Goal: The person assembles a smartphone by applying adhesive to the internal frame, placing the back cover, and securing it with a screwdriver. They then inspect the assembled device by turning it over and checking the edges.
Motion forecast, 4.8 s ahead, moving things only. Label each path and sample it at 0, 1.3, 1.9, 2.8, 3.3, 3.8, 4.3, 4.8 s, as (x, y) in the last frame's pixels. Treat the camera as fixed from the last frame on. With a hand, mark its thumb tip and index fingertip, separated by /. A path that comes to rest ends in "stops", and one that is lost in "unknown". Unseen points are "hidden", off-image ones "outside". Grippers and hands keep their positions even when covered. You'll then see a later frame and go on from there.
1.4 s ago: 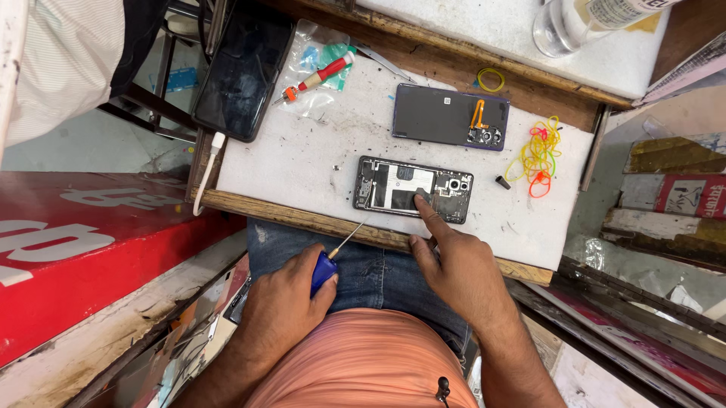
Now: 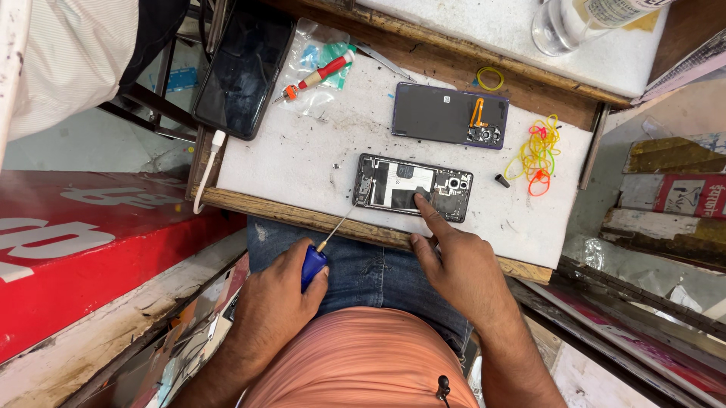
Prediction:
blue and yellow electric rotary tool: (309, 272) (371, 293) (350, 215) (378, 200) (379, 200) (381, 196) (383, 194) (382, 200)
small silver glue tube: hidden hidden (528, 305) (464, 292) (451, 277) stops
left hand: (324, 271)/(309, 245) (389, 308)/(387, 271) (367, 232)/(374, 203) (383, 221)/(387, 194) (386, 218)/(394, 187) (389, 212)/(392, 183) (390, 210)/(393, 178) (390, 216)/(392, 184)
right hand: (413, 242)/(424, 197) (455, 286)/(457, 276) (505, 291)/(504, 289) (443, 292)/(439, 264) (423, 271)/(438, 220) stops

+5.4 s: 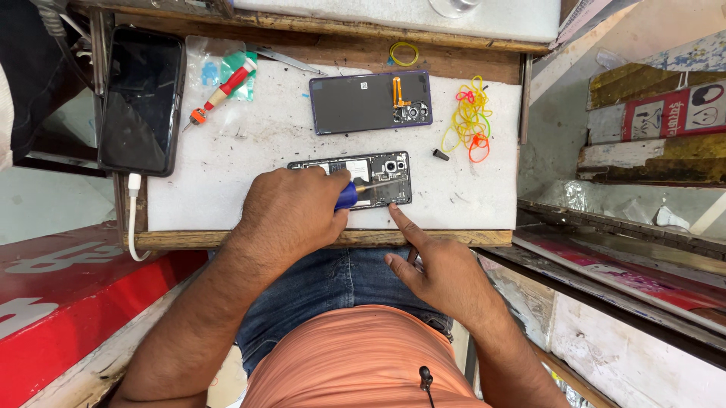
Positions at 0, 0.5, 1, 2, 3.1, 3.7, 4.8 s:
blue and yellow electric rotary tool: (331, 198) (333, 200) (335, 199) (215, 153) (316, 237) (303, 241) (271, 250)
small silver glue tube: (414, 258) (415, 258) (415, 260) (488, 257) (381, 253) stops
left hand: (344, 213)/(338, 183) (346, 216)/(340, 183) (347, 212)/(338, 187) (247, 151)/(215, 112) (340, 223)/(322, 210) (328, 225)/(309, 214) (296, 233)/(272, 224)
right hand: (389, 264)/(392, 203) (388, 264)/(394, 206) (390, 264)/(394, 207) (456, 255)/(461, 244) (357, 259)/(356, 201) stops

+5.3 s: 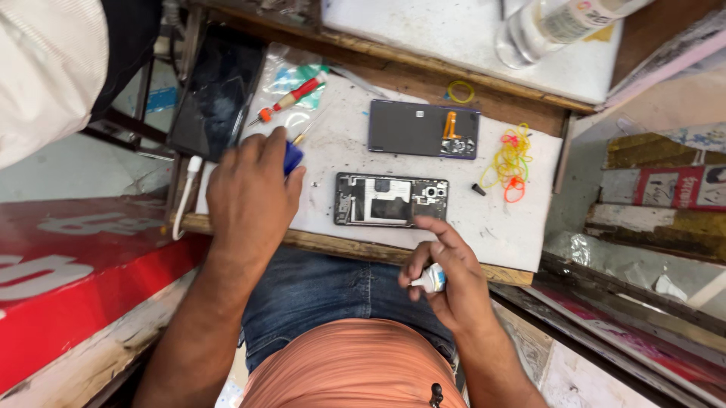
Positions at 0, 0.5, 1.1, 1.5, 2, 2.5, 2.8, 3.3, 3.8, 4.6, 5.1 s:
blue and yellow electric rotary tool: (277, 172) (246, 166) stops
small silver glue tube: (431, 278) (401, 247) (396, 259) (403, 280) (392, 280) (396, 283) (389, 278) (389, 275) (391, 266) (404, 230) (397, 229)
left hand: (302, 170)/(278, 126) (402, 265)/(399, 245) (388, 254)/(385, 262) (396, 278)/(399, 256) (394, 265)/(389, 250) (389, 274)/(401, 264) (392, 262)/(395, 259) (392, 261)/(393, 251) (389, 264)/(393, 249) (386, 249)/(398, 235) (379, 242)/(392, 215)
right hand: (434, 243)/(417, 220) (416, 257)/(405, 231) (396, 282)/(420, 264) (406, 269)/(406, 264) (398, 270)/(404, 255) (404, 259)/(402, 278) (402, 260)/(409, 270) (399, 262)/(402, 273) (399, 265)/(404, 264) (406, 245)/(402, 243) (399, 251)/(409, 245)

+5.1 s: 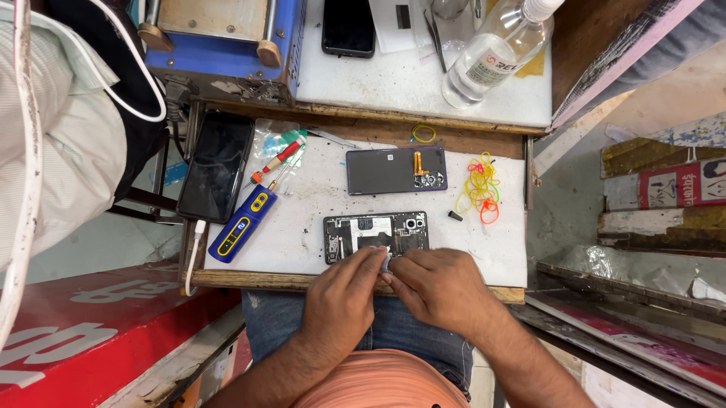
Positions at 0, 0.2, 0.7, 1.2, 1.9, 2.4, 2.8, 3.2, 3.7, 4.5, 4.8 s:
small silver glue tube: (386, 262) (378, 265) (297, 260) (313, 275) (312, 271) (313, 271) (312, 270) (312, 265) (311, 258) (310, 243) (309, 236)
left hand: (372, 276)/(379, 250) (370, 281)/(376, 253) (305, 271)/(305, 248) (321, 284)/(318, 265) (320, 279)/(317, 264) (321, 277)/(318, 264) (320, 278)/(316, 265) (318, 273)/(314, 258) (318, 264)/(314, 253) (317, 250)/(313, 237) (319, 243)/(314, 229)
right hand: (390, 282)/(399, 276) (391, 281)/(398, 273) (351, 354)/(354, 353) (363, 257)/(363, 242) (371, 251)/(354, 247) (404, 234)/(374, 230) (365, 264)/(357, 246) (371, 259)/(358, 244) (366, 263)/(358, 249) (358, 300)/(358, 283) (357, 301)/(347, 280)

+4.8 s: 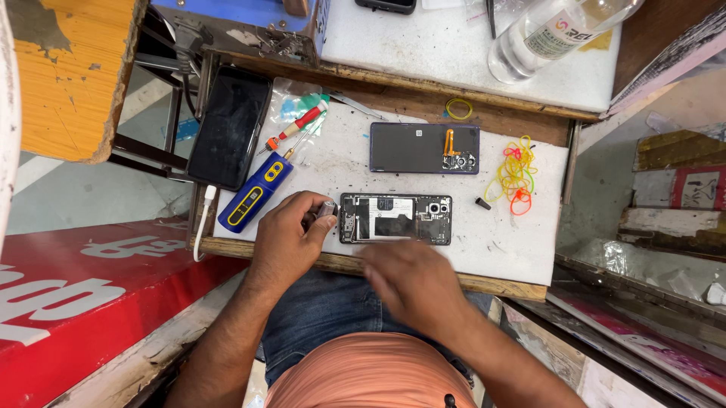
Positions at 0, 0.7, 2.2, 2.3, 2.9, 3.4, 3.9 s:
small silver glue tube: (323, 210) (332, 199) (372, 198) (375, 198) (395, 197) (407, 197) (419, 197)
left hand: (332, 219)/(328, 204) (340, 208)/(335, 194) (377, 206)/(374, 196) (380, 206)/(377, 196) (400, 206)/(395, 195) (413, 207)/(408, 194) (425, 207)/(419, 194)
right hand: (368, 282)/(359, 259) (370, 289)/(370, 283) (429, 271)/(439, 250) (428, 272)/(438, 250) (426, 272)/(437, 250) (422, 272)/(436, 249) (420, 271)/(436, 246)

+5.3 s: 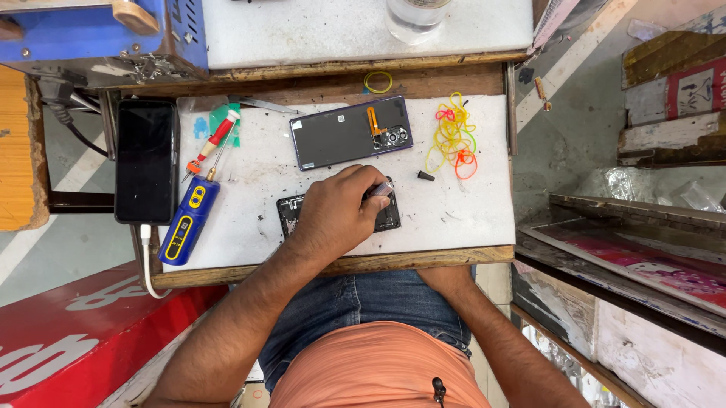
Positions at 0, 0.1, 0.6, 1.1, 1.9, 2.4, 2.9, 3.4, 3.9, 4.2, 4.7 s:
small silver glue tube: (380, 190) (383, 195) (387, 208) (387, 221) (373, 232) (360, 235) (341, 239) (325, 243) (312, 246) (302, 249) (285, 251)
left hand: (387, 201)/(379, 188) (390, 202)/(382, 189) (394, 218)/(386, 206) (396, 232)/(390, 220) (380, 241)/(373, 230) (365, 244)/(360, 233) (348, 246)/(346, 234) (332, 250)/(327, 241) (320, 253)/(315, 244) (310, 255)/(305, 245) (294, 257)/(289, 250)

